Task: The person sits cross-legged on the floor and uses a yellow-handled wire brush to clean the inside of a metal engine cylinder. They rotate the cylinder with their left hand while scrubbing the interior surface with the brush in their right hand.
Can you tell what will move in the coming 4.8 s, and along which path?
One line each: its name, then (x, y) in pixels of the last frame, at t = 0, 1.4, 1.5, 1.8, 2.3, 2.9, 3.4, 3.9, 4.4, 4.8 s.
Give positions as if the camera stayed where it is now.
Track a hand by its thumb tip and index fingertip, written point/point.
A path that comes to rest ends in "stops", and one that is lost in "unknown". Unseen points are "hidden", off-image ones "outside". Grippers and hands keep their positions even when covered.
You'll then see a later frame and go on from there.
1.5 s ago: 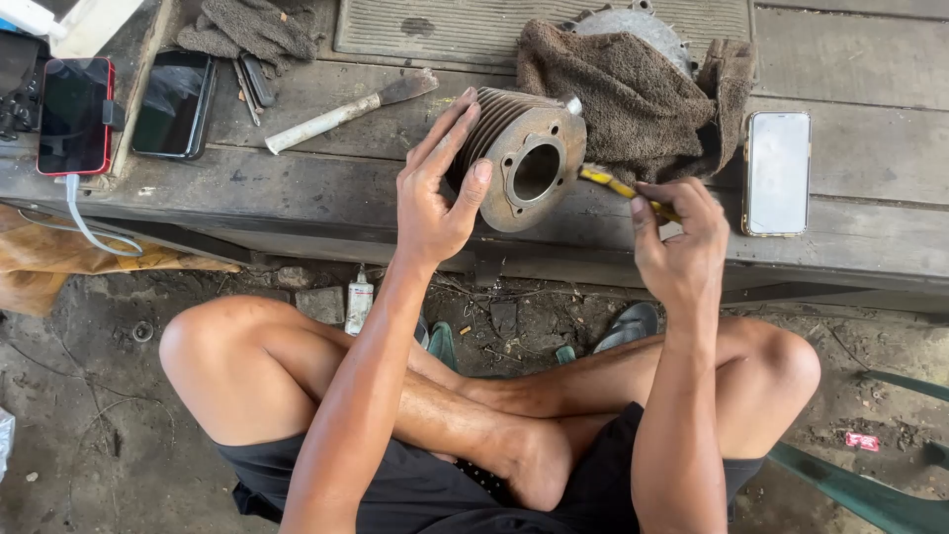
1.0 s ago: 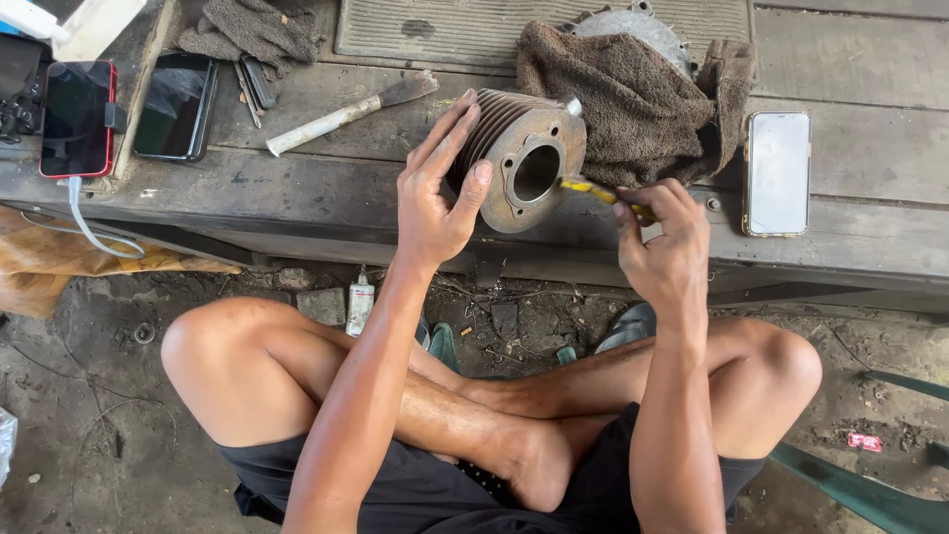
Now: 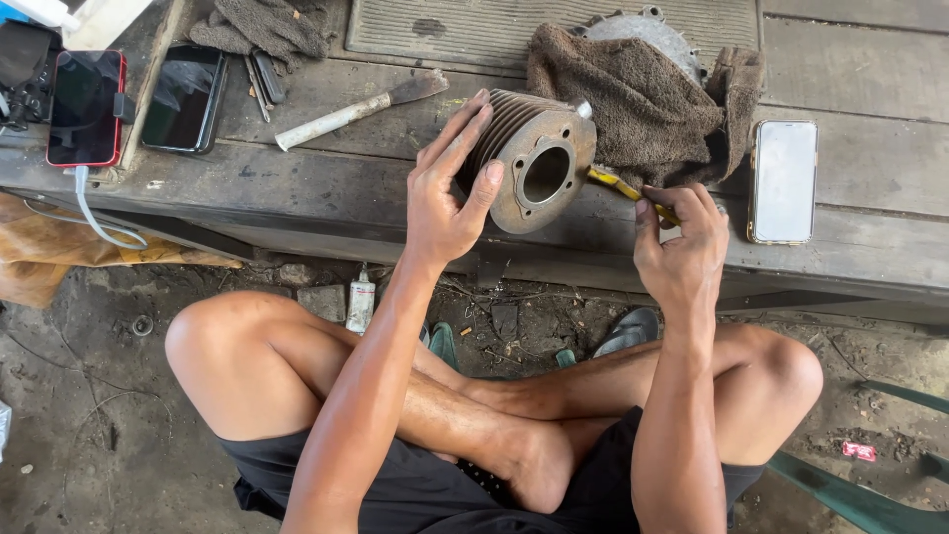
right hand: (643, 206)/(644, 200) (626, 209)/(628, 206) (644, 207)/(647, 199) (624, 210)/(627, 207) (648, 202)/(650, 196) (638, 197)/(639, 195) stops

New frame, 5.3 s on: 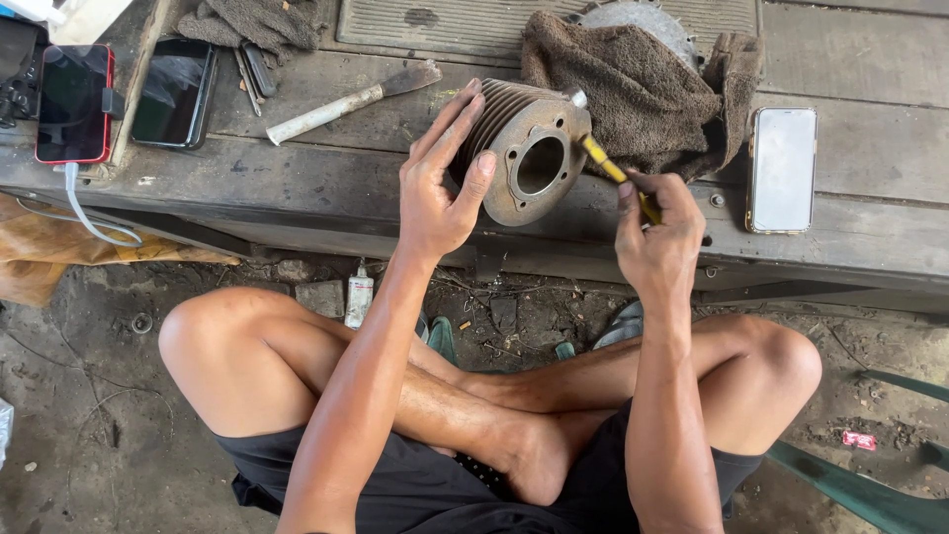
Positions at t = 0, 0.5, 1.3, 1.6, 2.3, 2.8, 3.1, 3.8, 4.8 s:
yellow-handled wire brush: (624, 181) (626, 179) (610, 188) (620, 183) (613, 185) (610, 184) (607, 183) (602, 176) (575, 174)
right hand: (625, 187)/(627, 186) (629, 184)/(630, 180) (609, 192)/(613, 205) (620, 188)/(623, 198) (612, 192)/(615, 201) (610, 191)/(611, 200) (607, 191)/(609, 198) (601, 183)/(603, 189) (576, 184)/(580, 187)

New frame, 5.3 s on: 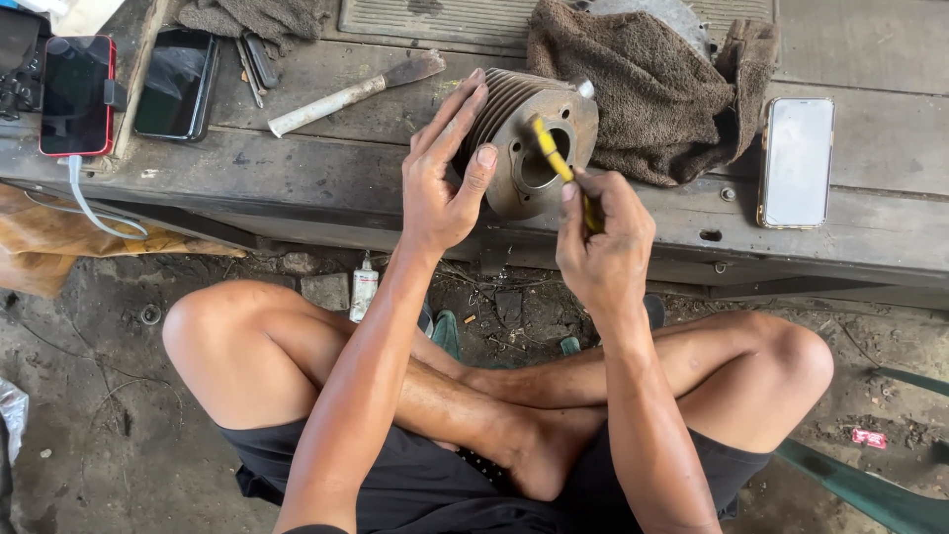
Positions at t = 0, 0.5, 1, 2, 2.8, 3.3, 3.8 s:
yellow-handled wire brush: (568, 177) (555, 191) (551, 203) (566, 214) (571, 219) (579, 216) (563, 217)
left hand: (492, 154)/(486, 92) (485, 149)/(485, 91) (484, 149)/(484, 91) (485, 145)/(482, 90) (508, 156)/(484, 88) (502, 157)/(486, 89) (502, 145)/(504, 81)
right hand: (568, 188)/(571, 192) (555, 204)/(563, 211) (554, 214)/(560, 222) (569, 222)/(577, 228) (580, 223)/(585, 223) (589, 221)/(594, 223) (577, 227)/(576, 217)

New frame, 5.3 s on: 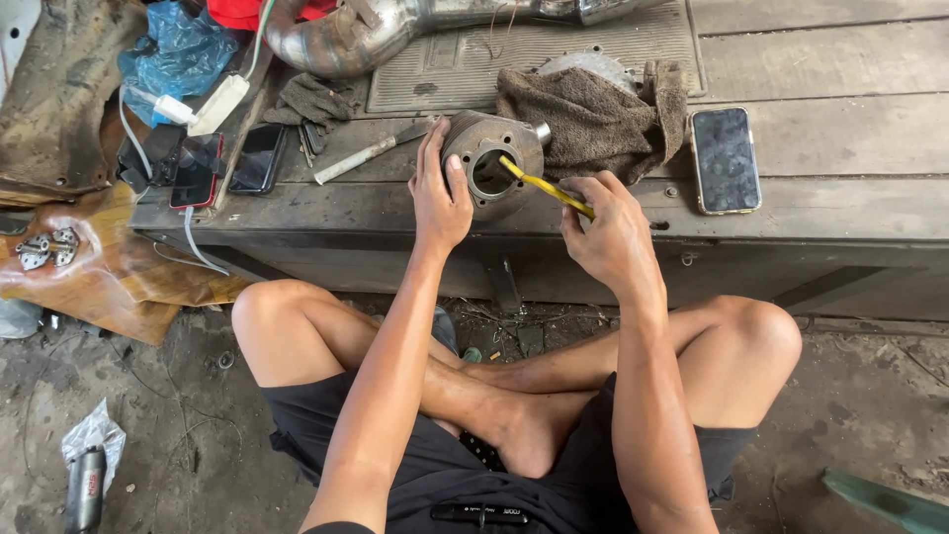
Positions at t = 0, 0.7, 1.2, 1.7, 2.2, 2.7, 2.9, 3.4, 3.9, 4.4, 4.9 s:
finned metal engine cylinder: (491, 162) (494, 165) (493, 165) (492, 163) (491, 161) (476, 167) (472, 167) (469, 167) (464, 163) (454, 157) (451, 153)
yellow-handled wire brush: (546, 187) (638, 128) (528, 182) (545, 182) (530, 197) (512, 197) (498, 202) (496, 200) (485, 192) (484, 176) (487, 179)
left hand: (451, 160)/(449, 124) (452, 158)/(449, 124) (450, 159)/(447, 124) (451, 161)/(447, 127) (452, 162)/(448, 126) (433, 177)/(428, 139) (430, 182)/(423, 144) (429, 182)/(419, 143) (428, 180)/(419, 142) (422, 177)/(413, 139) (417, 173)/(412, 137)
right hand: (566, 209)/(564, 189) (635, 166)/(639, 179) (555, 220)/(554, 190) (557, 198)/(558, 187) (543, 205)/(542, 197) (516, 207)/(524, 196) (506, 209)/(512, 201) (500, 209)/(501, 195) (491, 203)/(488, 195) (492, 178)/(480, 172) (504, 179)/(487, 171)

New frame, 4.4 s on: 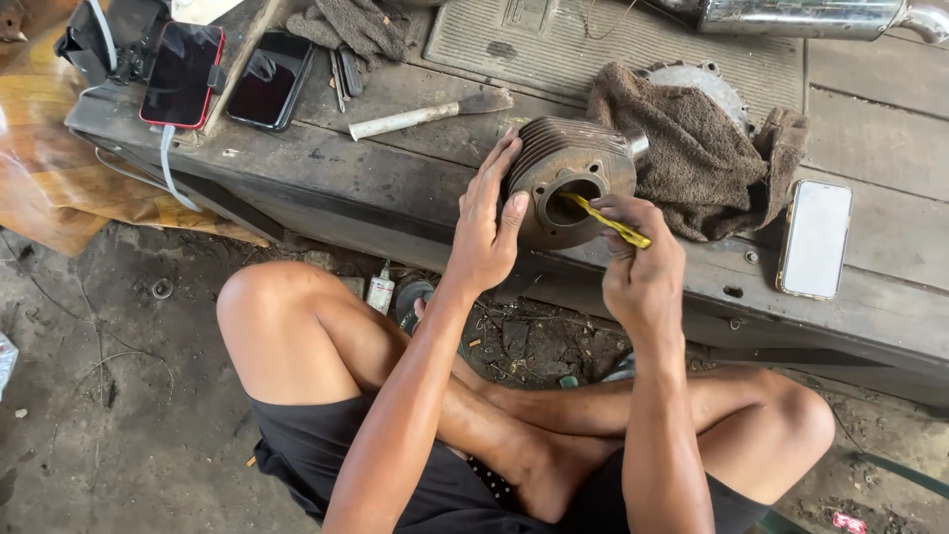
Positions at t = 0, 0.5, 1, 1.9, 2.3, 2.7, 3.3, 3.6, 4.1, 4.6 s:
yellow-handled wire brush: (605, 220) (612, 228) (620, 216) (602, 211) (647, 236) (626, 232) (599, 215) (593, 216) (591, 219) (623, 221)
right hand: (612, 224)/(602, 215) (632, 233)/(618, 220) (621, 217)/(614, 205) (595, 207)/(595, 197) (666, 245)/(655, 231) (647, 236)/(639, 228) (601, 223)/(595, 209) (592, 223)/(586, 209) (582, 216)/(583, 203) (630, 230)/(624, 215)

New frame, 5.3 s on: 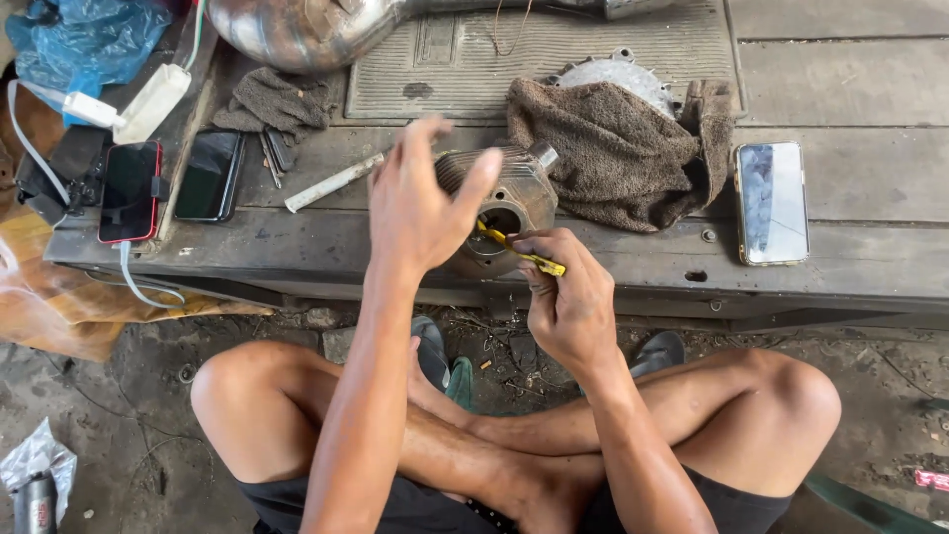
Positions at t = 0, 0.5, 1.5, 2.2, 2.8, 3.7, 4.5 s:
finned metal engine cylinder: (498, 202) (489, 200) (428, 195) stops
yellow-handled wire brush: (520, 251) (522, 265) (482, 275) (479, 260) (485, 264) (484, 266) (477, 278)
left hand: (503, 159)/(450, 126) (501, 186)/(472, 136) (403, 207)/(387, 167) (387, 208)/(385, 169) (385, 212)/(386, 170) (381, 211)/(385, 171) (378, 216)/(382, 175)
right hand: (523, 256)/(519, 249) (510, 273)/(513, 258) (497, 289)/(489, 280) (487, 269)/(481, 262) (499, 272)/(490, 266) (498, 285)/(491, 276) (494, 295)/(486, 288)

